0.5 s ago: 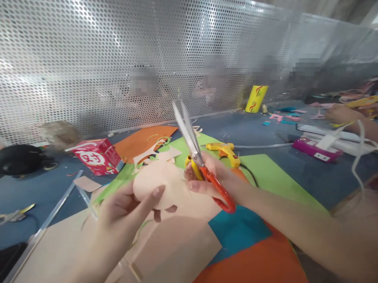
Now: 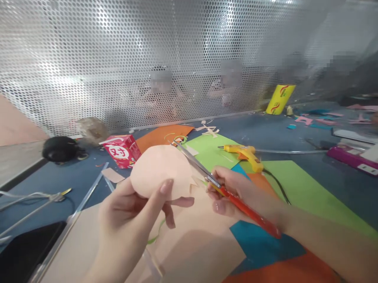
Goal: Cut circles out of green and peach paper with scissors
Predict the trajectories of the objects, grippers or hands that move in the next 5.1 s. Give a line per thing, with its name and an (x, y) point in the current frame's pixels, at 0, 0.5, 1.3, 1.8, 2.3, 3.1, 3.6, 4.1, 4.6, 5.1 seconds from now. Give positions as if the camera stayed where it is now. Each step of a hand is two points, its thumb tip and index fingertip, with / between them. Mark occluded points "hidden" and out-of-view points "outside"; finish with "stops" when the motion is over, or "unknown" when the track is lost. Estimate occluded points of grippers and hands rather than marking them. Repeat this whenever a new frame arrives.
peach paper circle: (162, 172) (165, 173) (166, 175) (164, 174) (158, 169) (163, 171) (163, 165) (159, 163) (166, 165) (162, 165)
left hand: (172, 175)/(167, 184) (174, 180)/(170, 188) (173, 180)/(172, 191) (171, 179)/(170, 190) (160, 173)/(160, 183) (162, 174)/(163, 182) (161, 168)/(157, 170) (149, 163)/(152, 169) (157, 168)/(160, 176) (153, 164)/(155, 175)
right hand: (201, 213)/(218, 194) (204, 213)/(218, 196) (202, 204)/(218, 196) (200, 216)/(217, 196) (201, 215)/(218, 196) (200, 211)/(214, 196) (197, 206)/(217, 194) (196, 204)/(218, 195) (195, 202)/(220, 194) (199, 202)/(219, 195)

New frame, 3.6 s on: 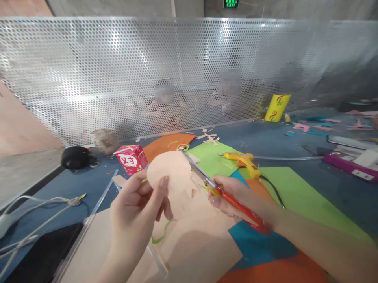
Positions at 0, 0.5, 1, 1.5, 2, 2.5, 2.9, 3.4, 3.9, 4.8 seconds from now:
peach paper circle: (169, 172) (166, 170) (172, 172) (168, 172) (170, 173) (172, 175) (168, 173) (172, 177) (174, 177) (177, 178)
left hand: (167, 174)/(164, 176) (158, 171)/(160, 175) (165, 175)/(167, 182) (161, 171)/(162, 180) (162, 171)/(163, 182) (163, 173)/(163, 181) (157, 169)/(153, 178) (161, 172)/(160, 180) (160, 171)/(158, 179) (164, 172)/(162, 181)
right hand: (198, 208)/(216, 198) (197, 206)/(217, 199) (197, 204)/(219, 197) (200, 204)/(218, 199) (199, 203)/(218, 196) (197, 204)/(217, 197) (199, 203)/(218, 199) (200, 204)/(219, 198) (202, 200)/(220, 197) (207, 197)/(218, 197)

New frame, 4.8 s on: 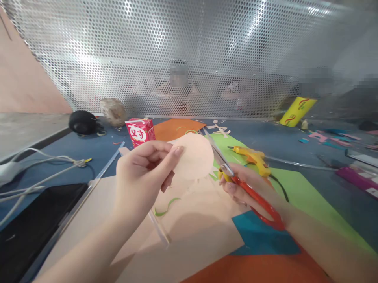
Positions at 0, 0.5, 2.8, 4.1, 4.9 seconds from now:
scissors with red and yellow handles: (232, 175) (231, 175) (207, 191) (218, 149) (234, 138)
peach paper circle: (192, 156) (190, 154) hidden (201, 154) (212, 147)
right hand: (220, 180)/(227, 184) (216, 183)/(230, 185) (223, 181)/(215, 172) (205, 158)/(214, 152) (218, 135)/(213, 134)

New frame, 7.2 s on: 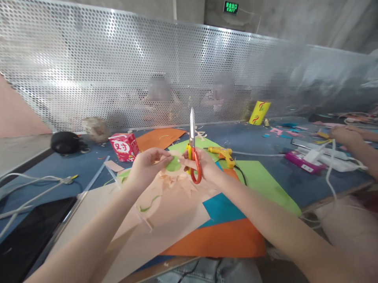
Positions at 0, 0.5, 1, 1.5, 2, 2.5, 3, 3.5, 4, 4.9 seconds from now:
scissors with red and yellow handles: (193, 146) (200, 145) (194, 150) (193, 151) (192, 150) (193, 149) (196, 147) (208, 149) (210, 152) (205, 149)
peach paper circle: (177, 159) (183, 159) (180, 158) (184, 165) (177, 169) (173, 161) (173, 160) (175, 168) (174, 173) (178, 171)
small green paper circle: (173, 162) (184, 154) (176, 161) (169, 165) (176, 190) stops
left hand: (174, 157)/(169, 159) (160, 163)/(158, 161) (177, 163)/(172, 162) (171, 168)/(166, 167) (171, 178)/(167, 175) (175, 166)/(172, 168) (171, 159)/(165, 157) (168, 165)/(166, 169) (175, 170)/(175, 169) (166, 179)/(167, 172)
right hand: (172, 162)/(186, 157) (188, 147)/(188, 148) (180, 157)/(186, 156) (183, 153)/(185, 155) (181, 159)/(184, 157) (178, 161)/(186, 156) (177, 161)/(188, 155) (179, 165)/(190, 158) (176, 172)/(187, 166) (176, 172)/(185, 165)

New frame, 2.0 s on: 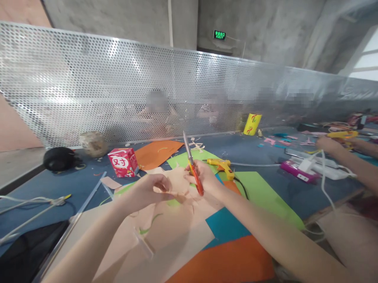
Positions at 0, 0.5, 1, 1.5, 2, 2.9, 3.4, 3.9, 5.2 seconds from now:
scissors with red and yellow handles: (192, 164) (194, 162) (198, 161) (209, 163) (212, 165) (206, 163) (212, 164) hidden (208, 159)
peach paper circle: (178, 183) (174, 175) (175, 175) (177, 183) (176, 189) (180, 187) (173, 186) (170, 189) (182, 180)
left hand: (173, 193)/(168, 191) (176, 181)/(174, 183) (173, 175)/(167, 172) (170, 181)/(169, 184) (178, 186)/(178, 185) (168, 195)/(170, 189) (173, 189)/(170, 184) (174, 190)/(174, 189) (175, 180)/(177, 192)
right hand: (181, 173)/(185, 171) (179, 176)/(187, 169) (180, 176)/(190, 169) (181, 180)/(192, 172) (179, 187)/(189, 181) (179, 188)/(187, 180) (178, 189)/(191, 178) unknown

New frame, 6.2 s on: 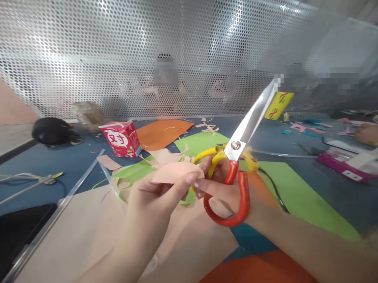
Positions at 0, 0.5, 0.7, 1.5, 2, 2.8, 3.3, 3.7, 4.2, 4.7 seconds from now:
scissors with red and yellow handles: (235, 148) (243, 145) (244, 145) (205, 190) (204, 193) (205, 194) (205, 194) (204, 195) stops
peach paper circle: (176, 172) (180, 169) (179, 171) (136, 156) (123, 155) (131, 161) (129, 160) (129, 159) (127, 157) (112, 155)
left hand: (195, 171)/(198, 181) (199, 177)/(201, 179) (196, 176)/(202, 180) (166, 160)/(168, 164) (153, 155)/(158, 167) (165, 157)/(169, 163) (164, 158)/(170, 164) (158, 159)/(167, 180) (155, 159)/(165, 185) (147, 158)/(149, 197)
right hand: (184, 190)/(203, 180) (189, 180)/(207, 173) (189, 181)/(207, 173) (183, 212)/(201, 200) (182, 214)/(197, 201) (183, 211)/(198, 201) (182, 211)/(202, 202) (183, 213)/(197, 205) (184, 215)/(198, 207) (182, 217)/(198, 208)

